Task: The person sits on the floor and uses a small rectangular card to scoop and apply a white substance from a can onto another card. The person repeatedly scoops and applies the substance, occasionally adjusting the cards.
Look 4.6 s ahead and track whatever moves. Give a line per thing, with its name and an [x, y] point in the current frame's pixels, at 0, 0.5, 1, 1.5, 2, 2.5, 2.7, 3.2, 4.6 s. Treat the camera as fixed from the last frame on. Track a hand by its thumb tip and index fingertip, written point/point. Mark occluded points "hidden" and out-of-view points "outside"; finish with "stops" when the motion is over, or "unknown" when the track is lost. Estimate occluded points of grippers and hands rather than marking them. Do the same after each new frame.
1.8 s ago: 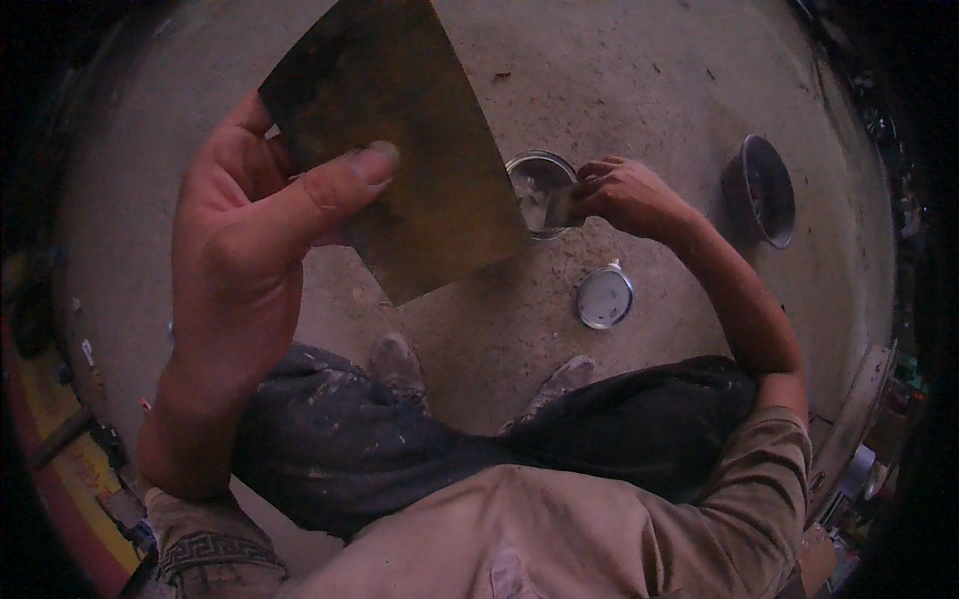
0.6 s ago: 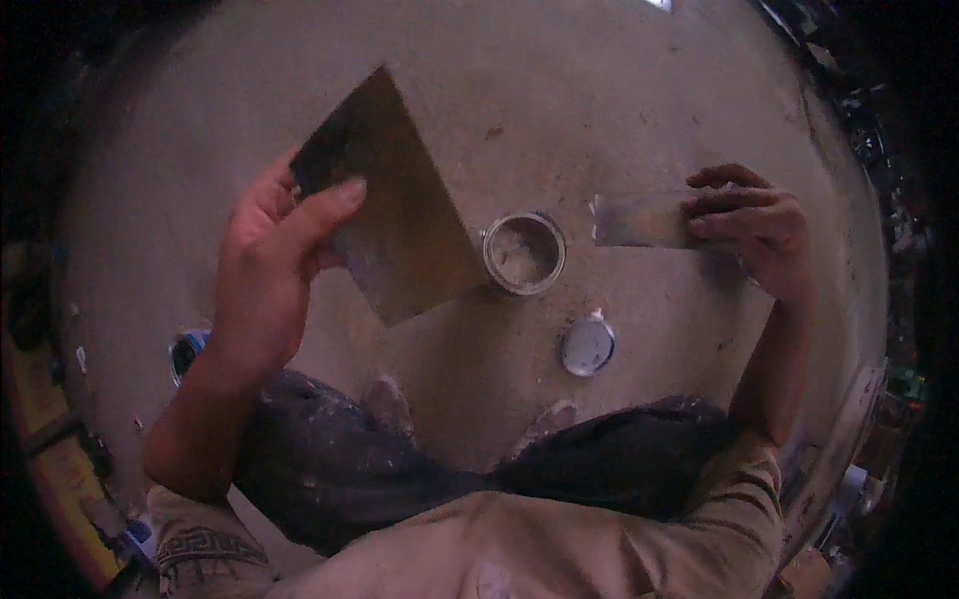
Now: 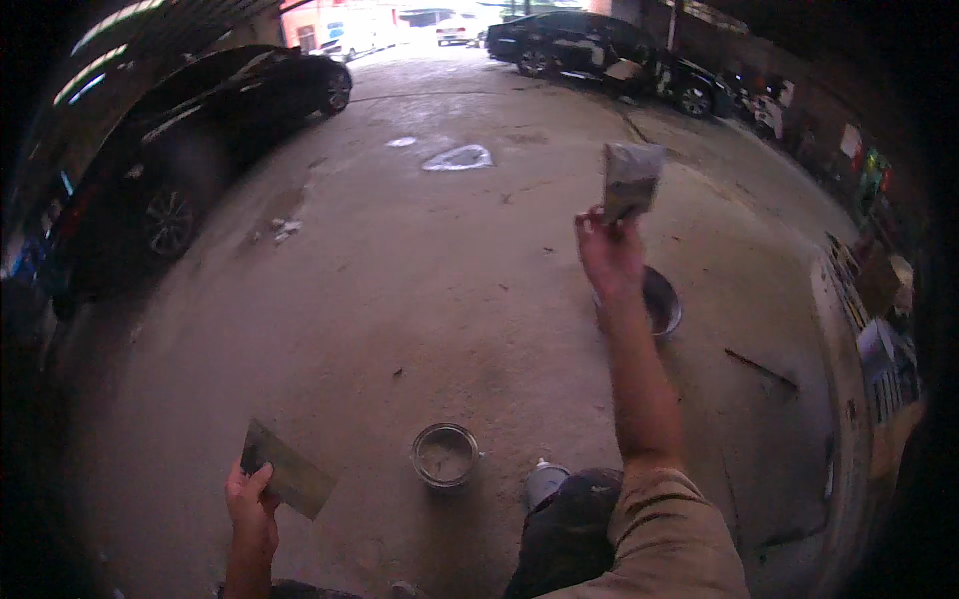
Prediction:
wide olive metal putty plate: [288, 469] [310, 466] [325, 412] [304, 432] [295, 435] [284, 430] [288, 423] [315, 436] [284, 417]
narrow metal scraper card: [629, 183] [550, 200] [379, 327] [331, 405] [322, 399] [358, 386] [375, 322] [345, 373] [385, 355]
left hand: [267, 466]/[263, 447] [284, 460]/[286, 440] [281, 424]/[289, 397] [275, 442]/[278, 414] [277, 447]/[276, 419] [255, 445]/[252, 414] [251, 434]/[259, 409] [265, 429]/[283, 412] [242, 424]/[257, 408]
right hand: [634, 216]/[626, 202] [560, 227]/[558, 213] [405, 369]/[393, 347] [386, 417]/[347, 404] [378, 413]/[346, 399] [412, 383]/[383, 365] [394, 358]/[391, 335] [370, 454]/[353, 444] [408, 374]/[405, 358]

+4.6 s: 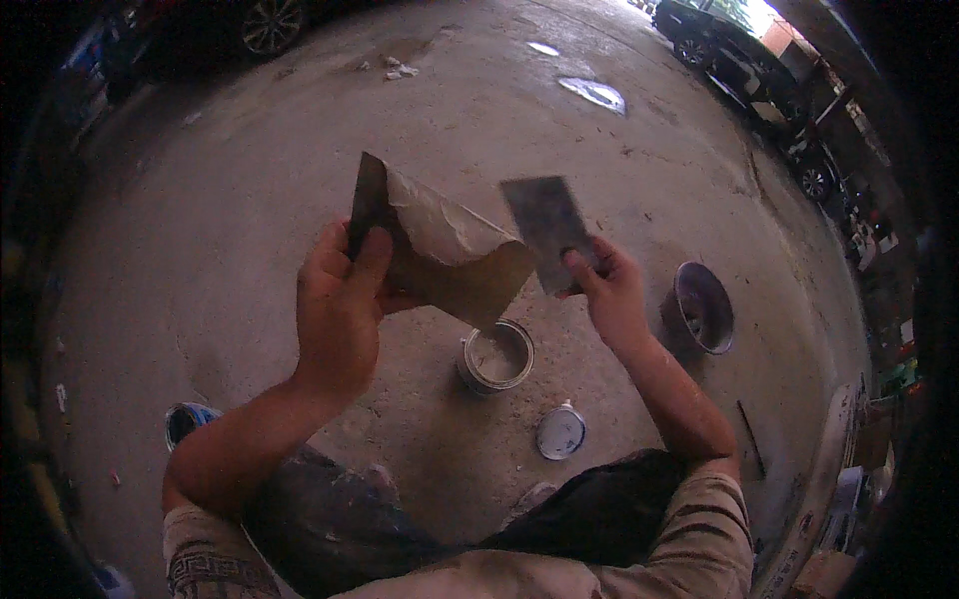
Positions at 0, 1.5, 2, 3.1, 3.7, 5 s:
wide olive metal putty plate: [437, 246] [503, 289] [504, 289] [452, 268] [449, 266] [463, 250]
narrow metal scraper card: [548, 232] [581, 252] hidden [489, 213] [485, 212] [502, 189]
round metal can lid: [560, 433] [560, 433] [560, 433] [560, 433] [550, 436] [509, 341]
left hand: [374, 231]/[394, 219] [430, 254]/[455, 246] [437, 259]/[459, 253] [399, 239]/[415, 231] [396, 244]/[414, 236] [385, 224]/[409, 207]
right hand: [567, 264]/[565, 246] [520, 339]/[521, 309] [489, 331]/[493, 303] [563, 373]/[567, 375] [563, 424]/[560, 425] [511, 382]/[509, 373]

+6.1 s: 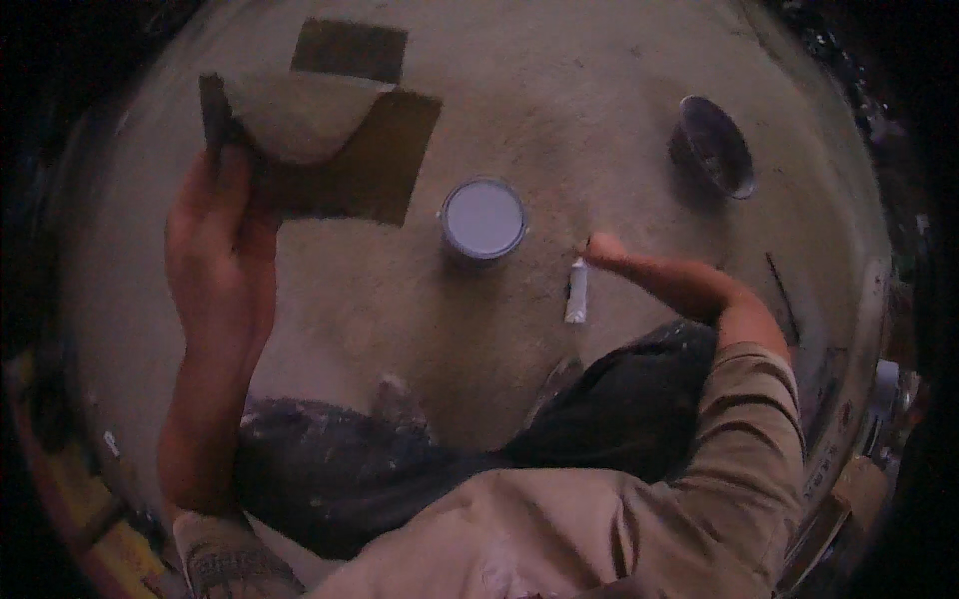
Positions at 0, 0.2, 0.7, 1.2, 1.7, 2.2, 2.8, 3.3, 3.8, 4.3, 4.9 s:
wide olive metal putty plate: [319, 148] [314, 160] [302, 155] [314, 153] [335, 133] [335, 132] [352, 140] [357, 141] [364, 142] [366, 143] [341, 132]
narrow metal scraper card: [349, 57] [345, 76] [323, 81] [330, 85] hidden hidden [372, 75] [384, 79] [393, 80] [395, 81] [345, 92]
white hardener tube: [577, 292] [577, 292] [574, 275] [562, 211] [492, 139] [462, 184] [460, 193] [464, 192] [471, 196] [481, 196] [479, 218]
left hand: [220, 165]/[244, 136] [228, 172]/[248, 147] [232, 172]/[248, 155] [245, 168]/[264, 151] [267, 139]/[290, 125] [283, 135]/[305, 128] [316, 143]/[329, 140] [328, 143]/[339, 141] [337, 146]/[345, 146] [332, 142]/[344, 143] [282, 133]/[299, 126]
right hand: [575, 251]/[584, 250] [564, 292]/[578, 286] [558, 270]/[573, 266] [555, 208]/[558, 205] [512, 105]/[482, 123] [465, 158]/[468, 162] [460, 171]/[498, 180] [459, 172]/[495, 180] [466, 174]/[495, 182] [470, 174]/[498, 184] [471, 234]/[479, 220]

